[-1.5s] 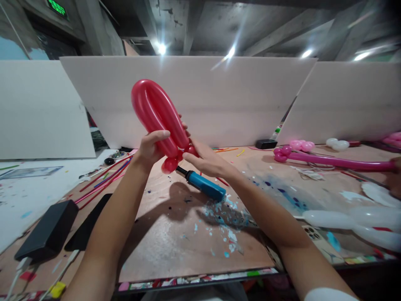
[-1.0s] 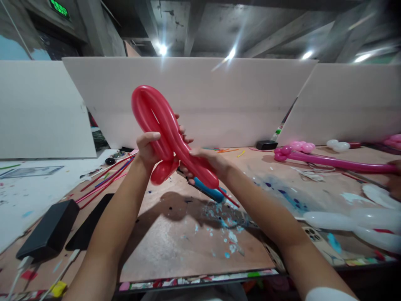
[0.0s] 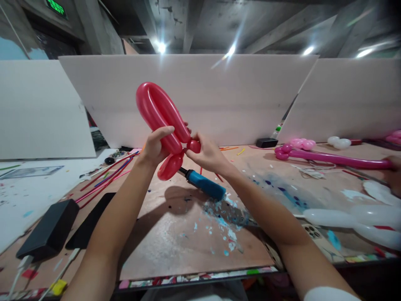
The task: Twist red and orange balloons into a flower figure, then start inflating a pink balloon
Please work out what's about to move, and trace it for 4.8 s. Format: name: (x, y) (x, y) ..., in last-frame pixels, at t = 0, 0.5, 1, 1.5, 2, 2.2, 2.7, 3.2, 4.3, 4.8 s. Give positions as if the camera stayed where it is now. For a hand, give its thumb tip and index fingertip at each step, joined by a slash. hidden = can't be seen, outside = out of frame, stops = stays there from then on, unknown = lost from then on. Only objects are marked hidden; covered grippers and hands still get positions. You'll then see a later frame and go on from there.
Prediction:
red twisted balloon: (164, 124) (158, 123) (162, 121) (159, 120) (158, 125) (160, 124) (168, 124) (163, 121) (171, 130) (174, 135)
left hand: (176, 128)/(184, 121) (164, 135)/(176, 115) (172, 128)/(180, 113) (168, 126)/(177, 116) (160, 130)/(172, 113) (166, 130)/(176, 114) (181, 123)/(183, 121) (170, 128)/(181, 116) (174, 135)/(187, 119) (175, 155)/(184, 132)
right hand: (185, 151)/(187, 144) (188, 150)/(188, 164) (183, 154)/(187, 154) (184, 148)/(183, 144) (190, 151)/(182, 163) (185, 158)/(185, 166) (189, 148)/(188, 143) (183, 156)/(181, 141) (178, 158)/(181, 156) (179, 156)/(182, 157)

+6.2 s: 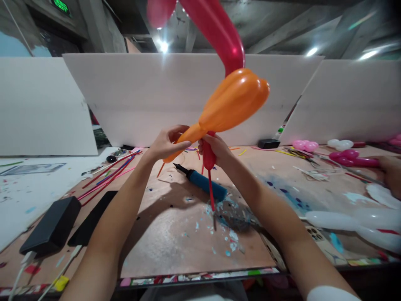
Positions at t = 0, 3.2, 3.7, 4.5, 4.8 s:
red twisted balloon: (222, 38) (194, 126) (191, 128) (180, 123) (198, 75)
orange twisted balloon: (222, 109) (224, 104) (221, 102) (212, 119) (210, 126)
left hand: (192, 146)/(194, 132) (192, 142)/(196, 130) (184, 139)/(191, 125) (189, 147)/(194, 132) (191, 148)/(199, 136)
right hand: (198, 134)/(201, 137) (199, 138)/(192, 145) (193, 147)/(192, 147) (199, 143)/(201, 142) (197, 141)/(200, 142)

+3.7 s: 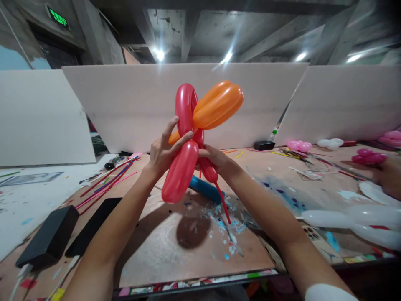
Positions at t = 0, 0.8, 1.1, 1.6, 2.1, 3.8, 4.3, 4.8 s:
red twisted balloon: (186, 134) (175, 129) (191, 85) (194, 100) (171, 127) (170, 143) (172, 145) (124, 129)
orange twisted balloon: (213, 109) (206, 125) (204, 132) (150, 118) (131, 127) hidden hidden (155, 120)
left hand: (180, 144)/(186, 131) (185, 152)/(190, 137) (187, 153)/(194, 141) (143, 131)/(165, 130) (118, 134)/(140, 130) unknown
right hand: (188, 152)/(188, 152) (194, 147)/(196, 147) (193, 146)/(196, 147) (199, 151)/(202, 161) (199, 163)/(206, 178) (184, 160)/(184, 162) (181, 158)/(184, 161) (194, 141)/(194, 153)

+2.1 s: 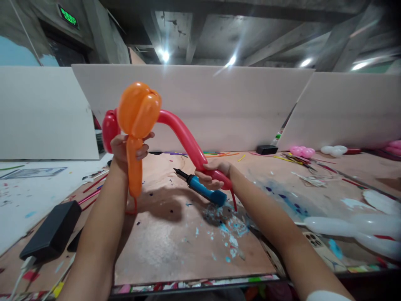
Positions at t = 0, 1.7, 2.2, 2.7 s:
red twisted balloon: (177, 127) (175, 144) (177, 146) (131, 128)
orange twisted balloon: (137, 125) hidden hidden (162, 120)
right hand: (203, 164)/(210, 179) (189, 161)/(188, 162) (186, 159)/(188, 162) (199, 143)/(198, 154)

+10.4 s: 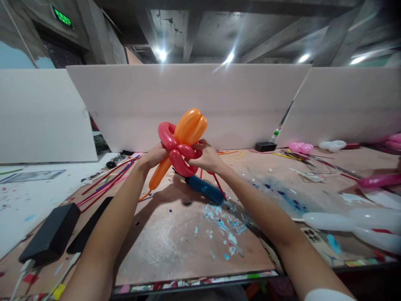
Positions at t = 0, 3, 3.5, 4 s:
red twisted balloon: (175, 149) (183, 155) (188, 167) (184, 159)
orange twisted balloon: (185, 134) (193, 132) (175, 153) (192, 136)
left hand: (179, 151)/(183, 147) (172, 145)/(180, 141) (162, 139)/(171, 138) (173, 155)/(178, 144)
right hand: (188, 159)/(187, 153) (191, 147)/(193, 154) (190, 151)/(192, 158) (188, 149)/(185, 150)

